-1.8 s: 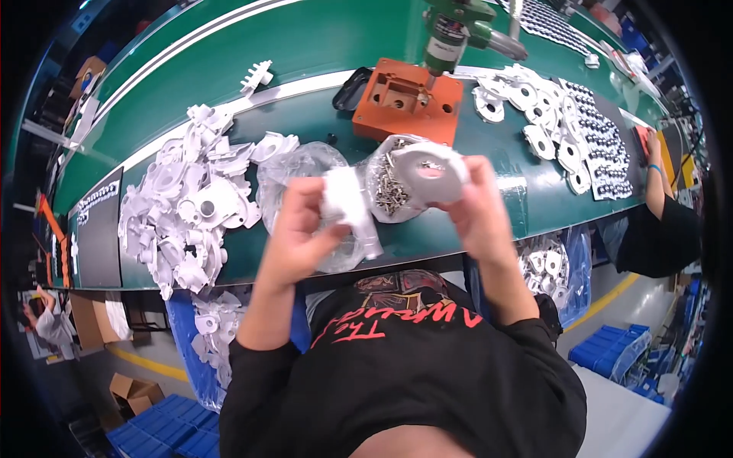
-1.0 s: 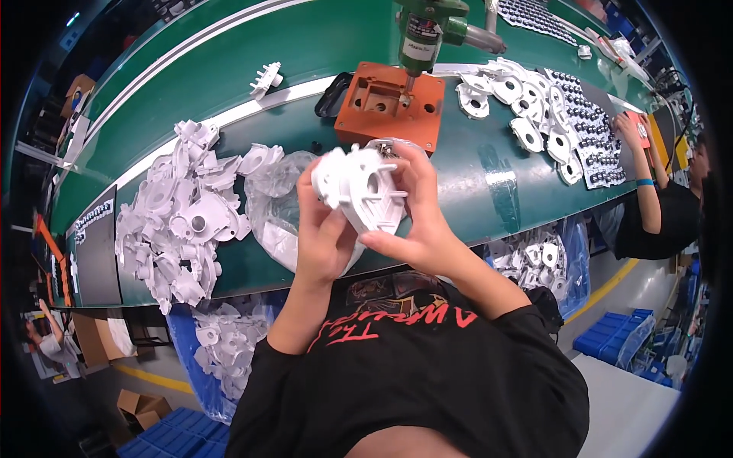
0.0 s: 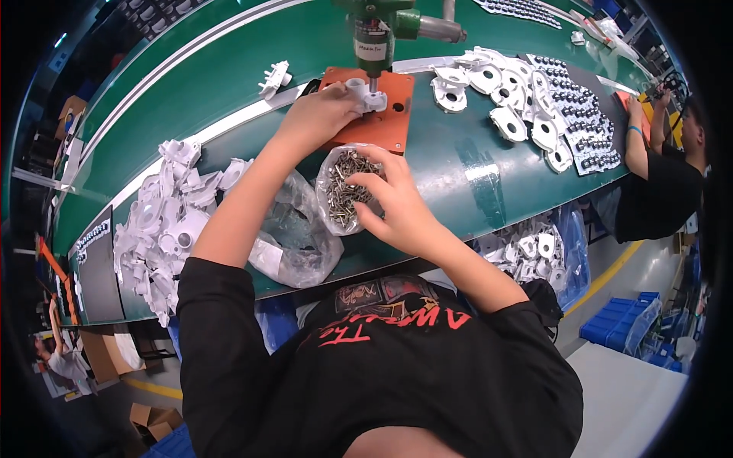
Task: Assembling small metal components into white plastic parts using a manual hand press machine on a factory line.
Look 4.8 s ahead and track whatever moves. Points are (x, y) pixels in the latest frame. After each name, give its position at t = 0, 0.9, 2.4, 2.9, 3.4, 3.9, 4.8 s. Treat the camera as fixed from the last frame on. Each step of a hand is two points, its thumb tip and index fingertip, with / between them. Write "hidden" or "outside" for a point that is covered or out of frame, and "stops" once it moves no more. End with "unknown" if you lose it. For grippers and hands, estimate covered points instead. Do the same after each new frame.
white plastic cover with prongs: (362, 104) (349, 111) (349, 111) (349, 111) (349, 111) (354, 106) (355, 108)
small black round cap: hidden hidden (335, 74) (376, 95) (362, 99) stops
small metal pin: hidden hidden (406, 157) (427, 150) (407, 123) (381, 100) (382, 101)
left hand: (349, 109)/(351, 101) (305, 225)/(297, 214) (324, 75)/(324, 77) (360, 84)/(364, 87) (362, 90)/(359, 83) (361, 132)/(360, 108) (355, 125)/(349, 106)
right hand: (361, 206)/(352, 179) (356, 188)/(350, 178) (412, 161)/(413, 156) (434, 154)/(429, 152) (410, 127)/(406, 116) (380, 92)/(372, 76) (388, 95)/(395, 91)

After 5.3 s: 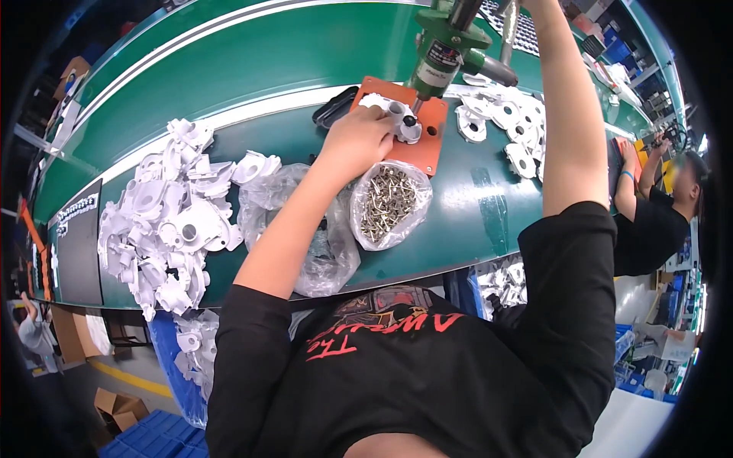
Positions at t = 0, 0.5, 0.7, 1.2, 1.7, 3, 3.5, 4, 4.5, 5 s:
white plastic housing with tube socket: (392, 116) (368, 112) (392, 115) (398, 117) (381, 120) (236, 77) stops
white plastic cover with prongs: (394, 124) (372, 119) (395, 123) (398, 126) (382, 126) (237, 73) stops
white plastic housing with tube socket: (255, 167) (255, 167) (255, 167) (255, 167) hidden (283, 122) (417, 168) (418, 165) (390, 121) (399, 111)
white plastic cover with prongs: (520, 160) (520, 160) (520, 160) (520, 160) (517, 165) (488, 170) (428, 171) (429, 170) (391, 133) (399, 119)
metal press lever with red knob: (510, 27) (493, 98) (506, 129) (522, 59) (520, 50) stops
left hand: (384, 134)/(384, 126) (355, 138)/(354, 129) (392, 135)/(392, 124) (394, 116)/(386, 102) (382, 118)/(386, 84) (279, 120)/(265, 107) (400, 201)/(394, 153) (419, 218)/(409, 163) (352, 143)/(355, 123) (374, 116)/(378, 108)
right hand: outside (477, 243)/(475, 227) (463, 267)/(471, 244) (536, 6)/(509, 8) (507, 187)/(519, 169) (480, 190)/(515, 140) (412, 196)/(438, 128) (421, 190)/(435, 131) (390, 192)/(409, 151) (384, 206)/(386, 185)

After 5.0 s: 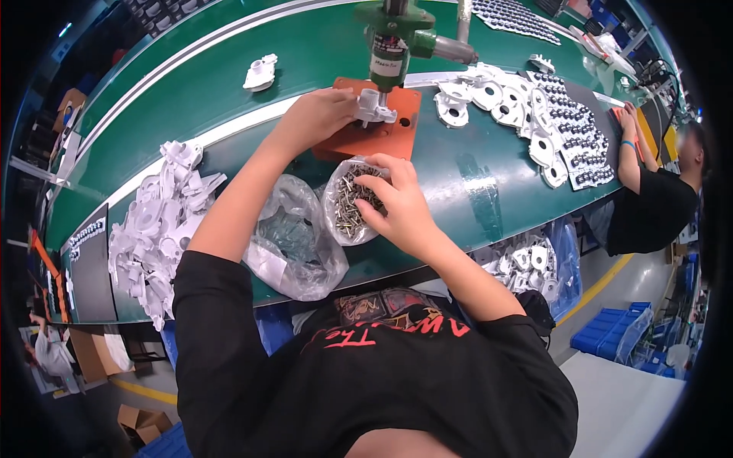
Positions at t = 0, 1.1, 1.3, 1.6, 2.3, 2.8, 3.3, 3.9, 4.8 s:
white plastic cover with prongs: (372, 114) (357, 123) (357, 123) (357, 123) (357, 123) (357, 123) (357, 123) (364, 121) (367, 121)
small black round cap: hidden hidden hidden hidden (332, 102) (380, 111) stops
small metal pin: hidden (376, 168) (386, 168) (403, 166) (444, 172) (472, 177) (444, 154) (383, 110) (383, 111)
left hand: (348, 115)/(352, 106) (311, 224)/(304, 214) (308, 224)/(302, 213) (303, 224)/(301, 214) (322, 91)/(326, 89) (375, 99)/(379, 97) (360, 92)/(361, 84) (362, 135)/(363, 122) (364, 134)/(366, 123)
right hand: (361, 203)/(360, 182) (387, 167)/(384, 163) (398, 165)/(396, 163) (414, 171)/(407, 166) (451, 173)/(450, 163) (478, 177)/(477, 171) (447, 156)/(446, 150) (385, 108)/(386, 103) (397, 129)/(385, 112)

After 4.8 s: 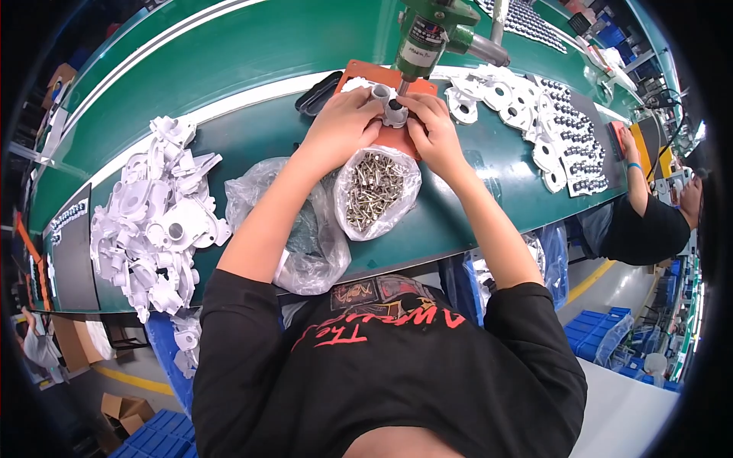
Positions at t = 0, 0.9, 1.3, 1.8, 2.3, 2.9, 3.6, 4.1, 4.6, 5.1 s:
white plastic housing with tube socket: (377, 98) (373, 100) (374, 101) (375, 100) (385, 101) (391, 98) (240, 59) (204, 64) stops
white plastic cover with prongs: (381, 109) (377, 109) (377, 110) (379, 110) (386, 111) (390, 108) (237, 65) (201, 60) stops
white plastic housing with tube socket: (183, 227) (183, 227) (183, 227) (183, 227) (183, 227) (183, 227) (183, 227) (189, 223) (183, 217) (260, 224)
white plastic cover with prongs: (545, 157) (545, 157) (545, 157) (545, 157) (545, 158) (544, 159) (509, 182) (484, 187) (477, 201) (423, 193)
metal press lever with red knob: (499, 19) (499, 19) (498, 12) (490, 117) (517, 31) (506, 5) stops
left hand: (377, 122)/(380, 111) (378, 120)/(375, 107) (373, 123)/(379, 103) (372, 126)/(371, 112) (377, 122)/(374, 104) (365, 108)/(371, 86) (231, 83)/(232, 78) (195, 236)/(186, 211) (178, 216)/(174, 200) (245, 181)/(259, 181)
right hand: (411, 120)/(400, 101) (491, 63)/(480, 55) outside (431, 272)/(454, 241) unknown

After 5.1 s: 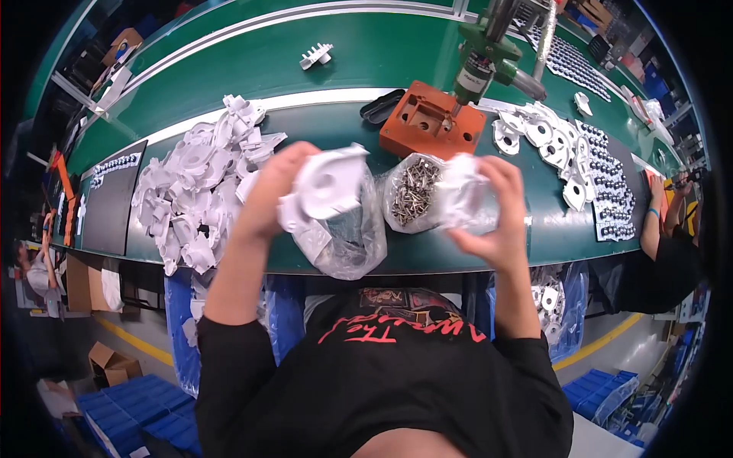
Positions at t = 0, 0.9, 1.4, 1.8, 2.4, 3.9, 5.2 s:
white plastic housing with tube socket: (324, 187) (373, 203) (375, 153) (344, 137) (429, 113) stops
white plastic cover with prongs: (460, 195) (408, 202) (405, 166) (368, 143) (427, 121) stops
left hand: (312, 158)/(323, 162) (374, 174)/(400, 161) (380, 194)/(366, 165) (352, 156)/(333, 123) (404, 118)/(410, 106) (382, 145)/(383, 132) (334, 228)/(347, 224)
right hand: (452, 224)/(476, 160) (395, 248)/(417, 177) (386, 207)/(432, 127) (408, 197)/(438, 133) (402, 219)/(400, 201) (408, 205)/(406, 185) (459, 147)/(449, 143)

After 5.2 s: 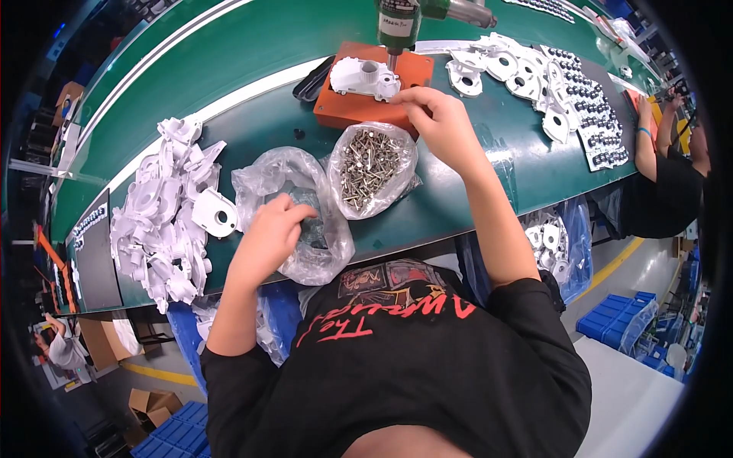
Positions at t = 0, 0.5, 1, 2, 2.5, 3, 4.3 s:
small black round cap: hidden (273, 145) (359, 60) (385, 80) stops
small metal pin: (391, 102) (385, 94) (391, 87) (430, 102) (436, 101) (407, 82) hidden
left hand: (295, 225)/(308, 216) (281, 150)/(281, 143) (351, 52)/(350, 56) (381, 70)/(383, 63) (357, 106)/(365, 89) (372, 114)/(373, 90) (373, 105)/(375, 94)
right hand: (408, 102)/(397, 100) (403, 104)/(388, 92) (405, 102)/(392, 89) (437, 108)/(433, 101) (437, 102)/(444, 98) (412, 83)/(415, 78) (481, 53)/(477, 37)

